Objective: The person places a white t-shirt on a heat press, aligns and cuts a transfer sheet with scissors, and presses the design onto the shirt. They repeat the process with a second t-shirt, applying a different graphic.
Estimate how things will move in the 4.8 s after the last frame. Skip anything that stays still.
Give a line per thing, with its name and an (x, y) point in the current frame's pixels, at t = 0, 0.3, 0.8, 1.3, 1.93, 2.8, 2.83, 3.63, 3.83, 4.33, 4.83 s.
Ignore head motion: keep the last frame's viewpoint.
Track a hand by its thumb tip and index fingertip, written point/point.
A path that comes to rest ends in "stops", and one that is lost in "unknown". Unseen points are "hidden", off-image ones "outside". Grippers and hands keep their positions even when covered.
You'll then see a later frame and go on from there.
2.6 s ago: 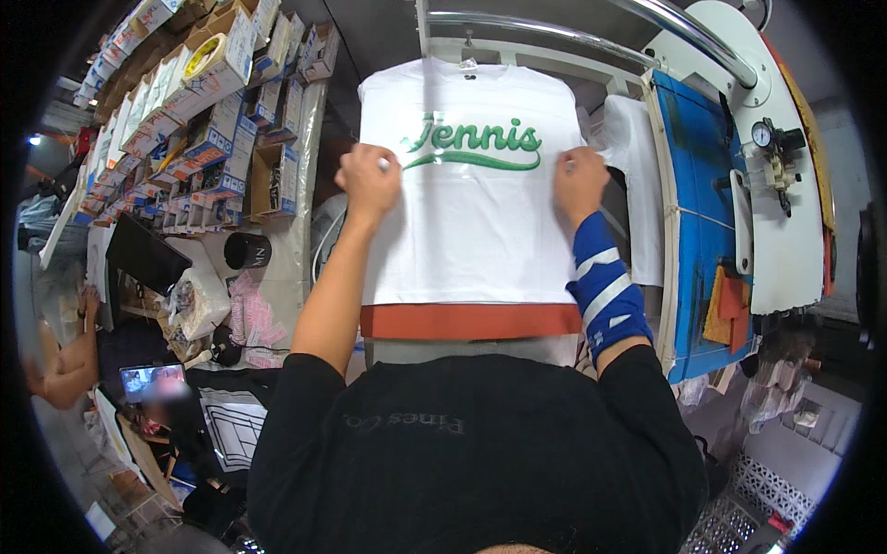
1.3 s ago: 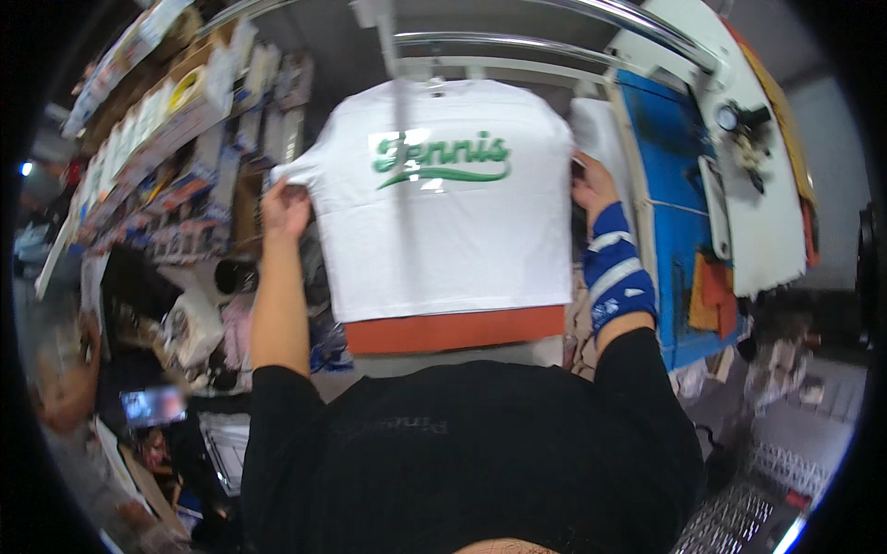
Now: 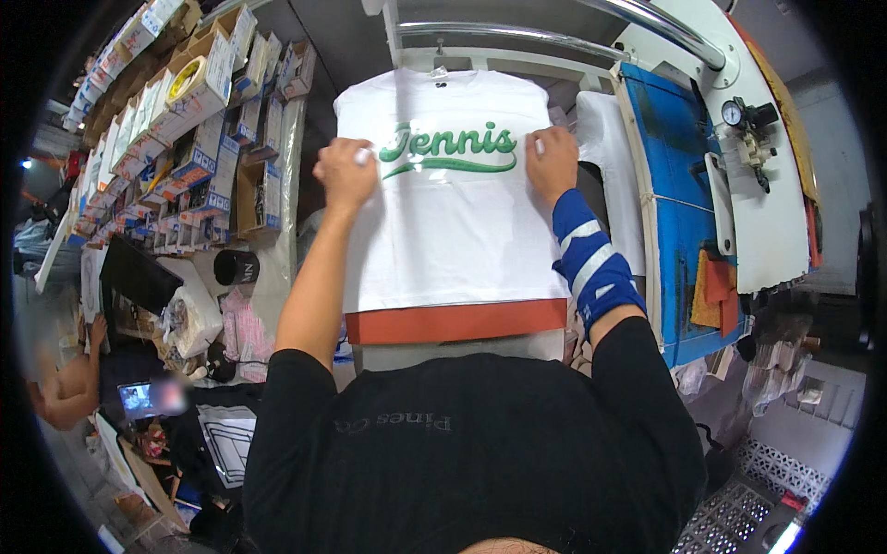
sliding heat press head with blue plate: (704, 194) (704, 194) (704, 194) (704, 194) (704, 194) (704, 194) (704, 194) (702, 196) (699, 202) (624, 214) (491, 251)
left hand: (369, 158)/(363, 145) (325, 159)/(342, 160) (306, 154)/(314, 149) (308, 153)/(314, 148) (317, 172)/(311, 161) (383, 206)/(386, 188) (383, 206)/(386, 188) (386, 198)/(378, 171) (388, 197)/(382, 180) (379, 226)/(362, 202) (346, 327)/(341, 323)
right hand: (532, 143)/(540, 139) (552, 137)/(540, 141) (573, 137)/(567, 136) (573, 134)/(572, 134) (566, 145)/(574, 136) (506, 195)/(512, 179) (506, 195)/(512, 178) (740, 269)/(750, 279) (727, 269)/(744, 277) (640, 298)/(683, 288) (482, 346)/(603, 302)

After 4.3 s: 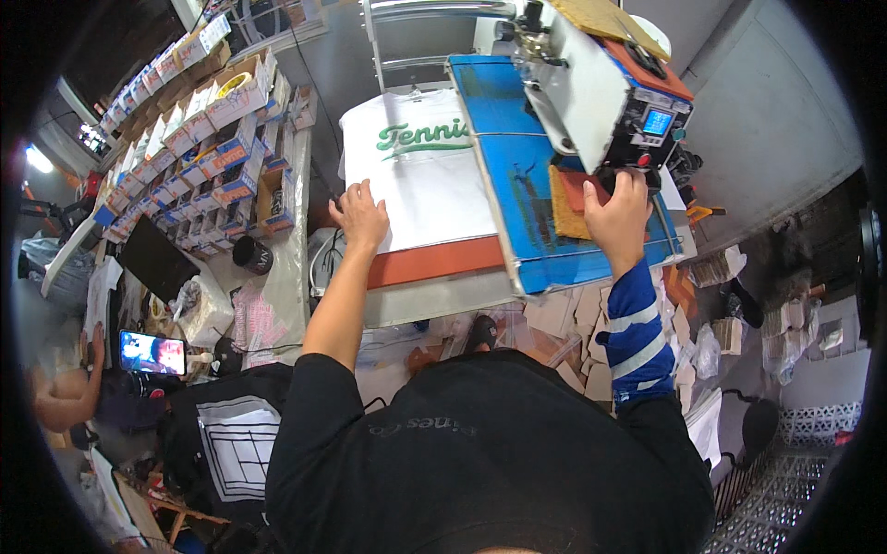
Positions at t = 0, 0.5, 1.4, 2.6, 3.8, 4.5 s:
sliding heat press head with blue plate: (561, 145) (462, 161) (450, 164) (450, 164) (450, 164) (467, 174)
white t-shirt with orange cartoon print: (558, 149) (558, 149) (592, 155) outside (663, 550) (663, 550)
left hand: (379, 205)/(365, 186) (352, 324)/(347, 323) (585, 222)/(573, 217) outside (616, 426)/(600, 425) (372, 449)/(356, 447)
right hand: (589, 187)/(619, 169) (462, 201)/(526, 127) (675, 206)/(677, 210) outside (552, 437)/(544, 432) (512, 227)/(504, 185)

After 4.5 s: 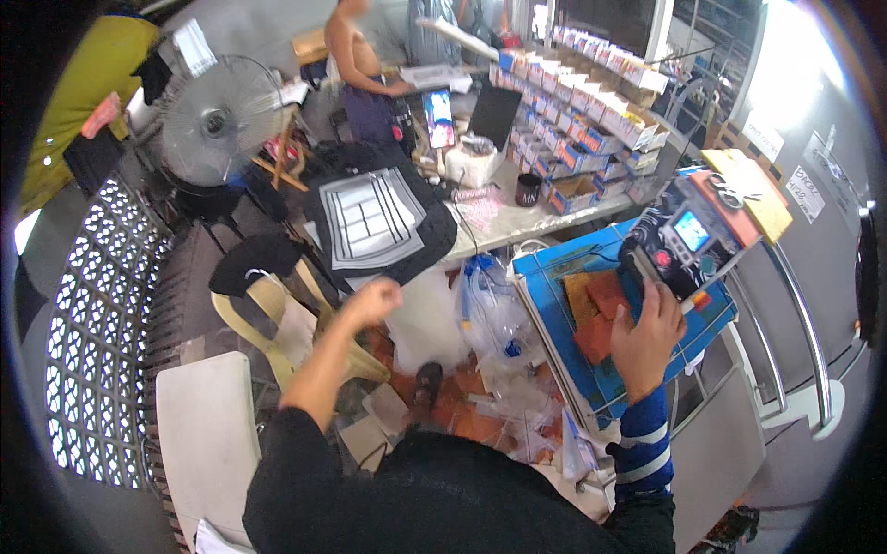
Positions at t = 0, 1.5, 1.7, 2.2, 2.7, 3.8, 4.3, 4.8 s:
black flask with red sticker: (403, 132) (371, 87) (394, 232) (374, 271) (436, 290) (400, 212) (420, 89) outside
black flask lid: hidden (392, 82) (405, 216) (375, 258) (391, 218) hidden hidden hidden
left hand: (399, 300)/(397, 290) (389, 112)/(415, 71) (372, 262)/(443, 192) (376, 254)/(414, 203) (412, 247)/(420, 197) (442, 313)/(447, 308) (450, 327)/(454, 318) (486, 334)/(491, 331)
right hand: (626, 306)/(649, 277) (524, 233)/(571, 213) (419, 326)/(415, 251) (409, 349)/(448, 281) (435, 333)/(486, 282) (302, 175)/(211, 36) unknown

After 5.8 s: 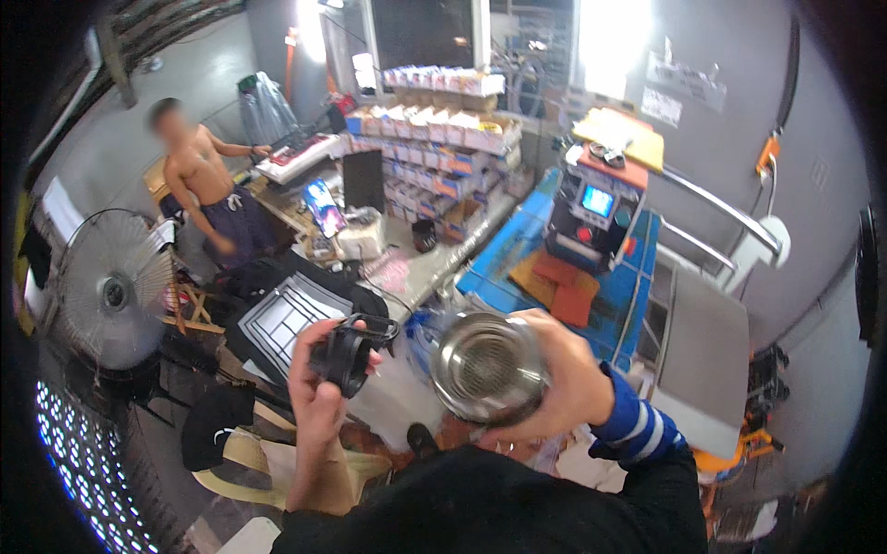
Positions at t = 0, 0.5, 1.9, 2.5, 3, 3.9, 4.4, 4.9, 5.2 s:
white t-shirt with green Tennis print: hidden hidden (500, 232) (500, 232) (500, 232) (562, 260) (532, 238) (165, 521) outside
sliding heat press head with blue plate: (575, 249) (575, 249) (549, 240) (569, 244) (617, 260) (708, 296) stops
black flask with red sticker: (492, 371) (499, 410) (230, 225) (285, 234) (280, 227) stops
black flask lid: (346, 356) (464, 384) (218, 213) (276, 214) stops
left hand: (329, 388)/(335, 320) (467, 433)/(473, 364) (231, 207)/(220, 205) (285, 213)/(276, 209) (260, 201)/(253, 198) (474, 273)/(472, 273) (435, 264)/(445, 263) unknown
right hand: (489, 436)/(498, 321) (487, 450)/(502, 380) (585, 263)/(596, 257) (593, 281)/(620, 283) (648, 309)/(667, 313) (618, 325)/(632, 321) (665, 236)/(671, 229) (214, 433)/(208, 433) (266, 528)/(260, 528)

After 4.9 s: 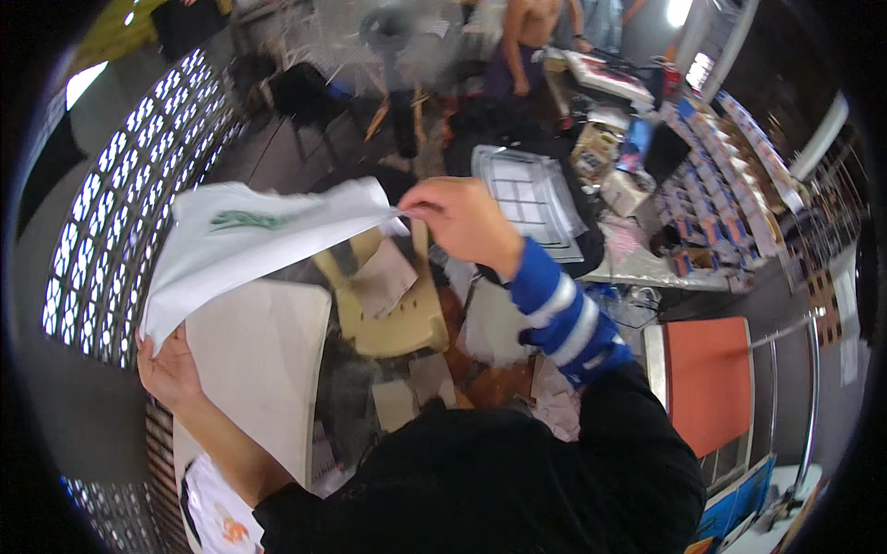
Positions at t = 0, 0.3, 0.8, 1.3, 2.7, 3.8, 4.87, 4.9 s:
white t-shirt with green Tennis print: (256, 238) (231, 313) (263, 333) (263, 333) (263, 333) hidden hidden hidden
tennis court transfer sheets: (529, 198) (529, 198) (529, 198) (526, 201) (506, 268) (551, 198) stops
plain white t-shirt: hidden hidden hidden hidden (658, 354) (569, 458) (545, 430) (548, 425)
left hand: (144, 338)/(141, 312) (206, 430)/(209, 419) (305, 352)/(293, 341) (538, 255)/(534, 250) (521, 258)/(521, 246) (582, 440)/(586, 434) (581, 407)/(592, 404) (579, 388)/(592, 385)
right hand: (414, 212)/(407, 207) (325, 312)/(319, 307) (527, 434)/(519, 425) (567, 412)/(568, 405) (763, 396)/(772, 403) (609, 460)/(619, 460) (525, 467)/(530, 467) (538, 471)/(542, 474)

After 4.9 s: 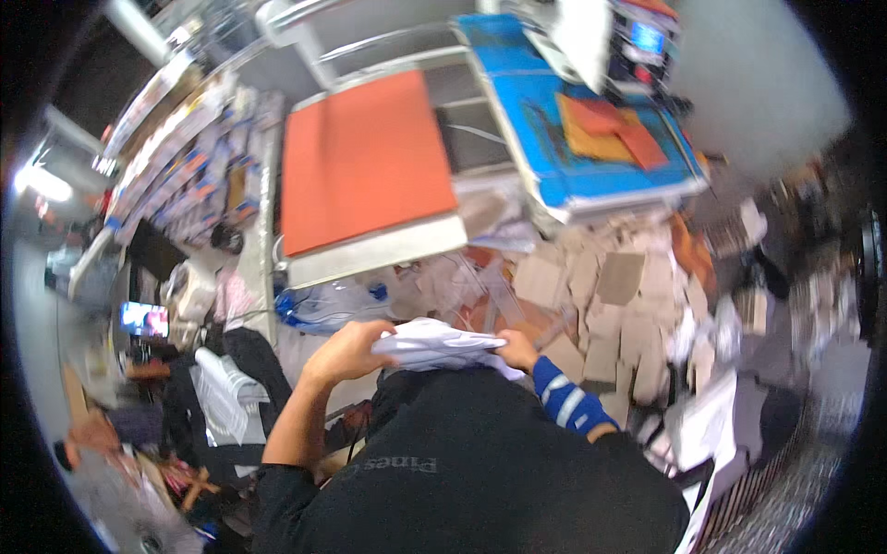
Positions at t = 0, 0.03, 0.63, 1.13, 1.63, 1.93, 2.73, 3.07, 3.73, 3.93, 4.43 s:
plain white t-shirt: (441, 346) (434, 345) (372, 293) (341, 192) (385, 211) (371, 221) (382, 232) (382, 232) (377, 239) (386, 239) (384, 246)
small red rubber pad: (596, 116) (596, 116) (596, 116) (596, 116) (596, 116) (596, 116) (596, 127) (623, 137) (283, 174) (307, 132) hidden
left hand: (389, 366)/(383, 349) (370, 370)/(365, 351) (242, 314)/(236, 304) (191, 186)/(189, 173) (286, 233)/(302, 233) (253, 263)/(262, 261) (283, 293)/(285, 297) (276, 294)/(274, 293) (268, 173)/(269, 166) (294, 129)/(295, 125) (329, 161)/(325, 157)
right hand: (487, 357)/(487, 347) (488, 345)/(491, 335) (539, 253)/(537, 245) (443, 26)/(445, 22) (472, 166)/(460, 176) (496, 170)/(491, 177) (594, 120)/(624, 120) (627, 130)/(645, 133) (342, 156)/(337, 150) (363, 156)/(362, 152) (354, 155)/(353, 151)

